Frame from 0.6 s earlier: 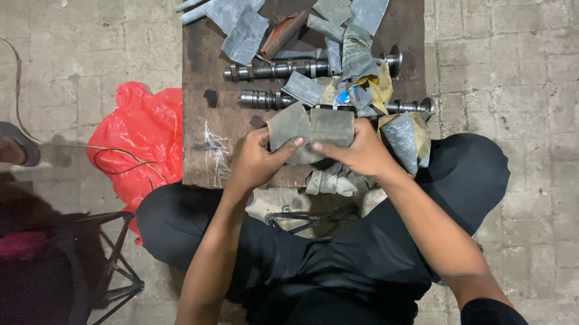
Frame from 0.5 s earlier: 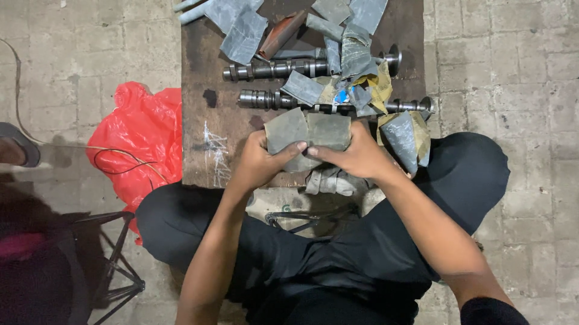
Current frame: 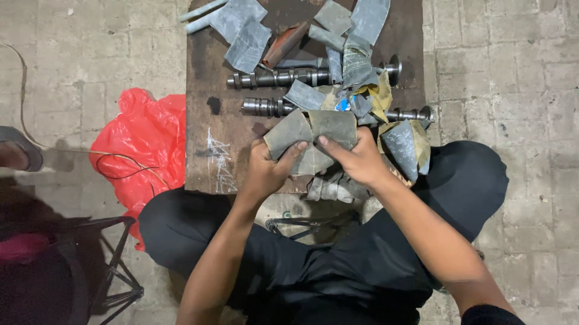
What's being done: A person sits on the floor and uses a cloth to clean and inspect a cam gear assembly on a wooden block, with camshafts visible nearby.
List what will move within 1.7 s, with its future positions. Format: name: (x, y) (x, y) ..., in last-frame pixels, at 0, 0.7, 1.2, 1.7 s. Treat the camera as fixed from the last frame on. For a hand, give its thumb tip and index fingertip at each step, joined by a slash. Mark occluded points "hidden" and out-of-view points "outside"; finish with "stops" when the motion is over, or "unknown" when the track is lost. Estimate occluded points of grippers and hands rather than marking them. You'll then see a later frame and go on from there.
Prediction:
left hand: (302, 139)/(302, 150) (309, 151)/(307, 154) stops

